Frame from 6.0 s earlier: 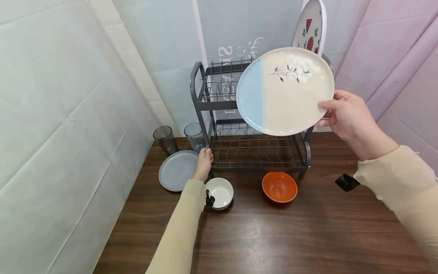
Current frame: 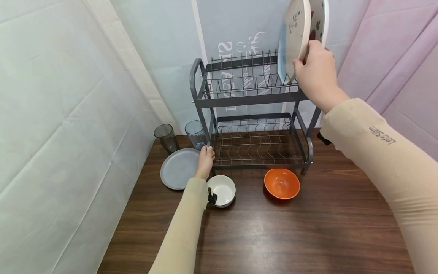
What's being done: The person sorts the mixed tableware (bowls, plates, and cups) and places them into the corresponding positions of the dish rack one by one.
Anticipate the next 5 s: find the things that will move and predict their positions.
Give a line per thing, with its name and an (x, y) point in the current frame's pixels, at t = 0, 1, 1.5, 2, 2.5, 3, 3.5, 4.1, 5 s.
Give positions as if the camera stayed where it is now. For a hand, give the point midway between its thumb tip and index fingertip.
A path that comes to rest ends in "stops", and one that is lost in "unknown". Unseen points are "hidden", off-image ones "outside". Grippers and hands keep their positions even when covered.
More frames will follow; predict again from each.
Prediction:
left hand: (214, 149) (215, 148) (214, 148) (214, 149) (213, 149) (203, 147) (192, 143) (193, 139) (196, 137)
right hand: (307, 48) (327, 95) (325, 114) (315, 123) stops

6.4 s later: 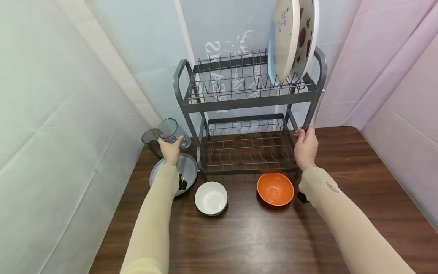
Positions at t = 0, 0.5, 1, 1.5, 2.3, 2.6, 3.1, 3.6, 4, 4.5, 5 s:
clear blue tumbler: (174, 134) (171, 135) (171, 140) (177, 146) (188, 153) (195, 153) (213, 153) (231, 151) (233, 145) (234, 138) (231, 136)
left hand: (173, 135) (172, 136) (172, 141) (178, 149) (190, 156) (196, 155) (211, 154) (232, 153) (238, 146) (239, 140) (237, 138)

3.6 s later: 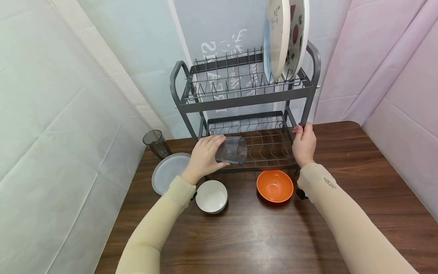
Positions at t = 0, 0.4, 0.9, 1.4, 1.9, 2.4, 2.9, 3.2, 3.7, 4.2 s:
clear blue tumbler: (228, 150) (231, 144) (232, 137) (229, 135) (230, 133) (235, 132) (241, 132) (241, 131) (236, 129) (227, 129)
left hand: (230, 151) (236, 145) (237, 139) (235, 137) (237, 134) (246, 134) (251, 137) (251, 135) (248, 133) (239, 132)

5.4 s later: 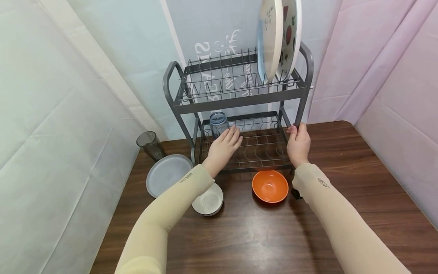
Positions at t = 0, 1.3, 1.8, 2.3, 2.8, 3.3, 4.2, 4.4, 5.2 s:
white ceramic bowl: (207, 199) (207, 199) (207, 199) (207, 199) (207, 198) (206, 198) (213, 189) (214, 190) (231, 168)
left hand: (239, 142) (200, 157) (194, 175) (193, 193) (198, 202) (196, 199) (203, 193) (204, 194) (221, 169)
right hand: (298, 125) (298, 125) (298, 125) (298, 125) (299, 124) (299, 125) (297, 123) (297, 119) (300, 106)

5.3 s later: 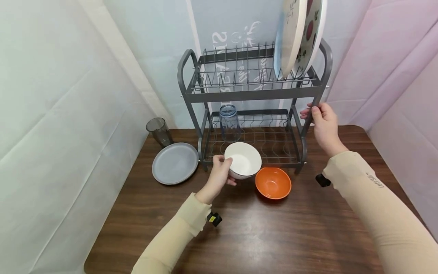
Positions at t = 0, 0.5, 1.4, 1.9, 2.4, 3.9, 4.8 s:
white ceramic bowl: (242, 161) (256, 143) (269, 139) (273, 140) (276, 140) (288, 141) (287, 140)
left hand: (231, 159) (248, 139) (270, 131) (278, 129) (284, 129) (294, 130) (286, 130)

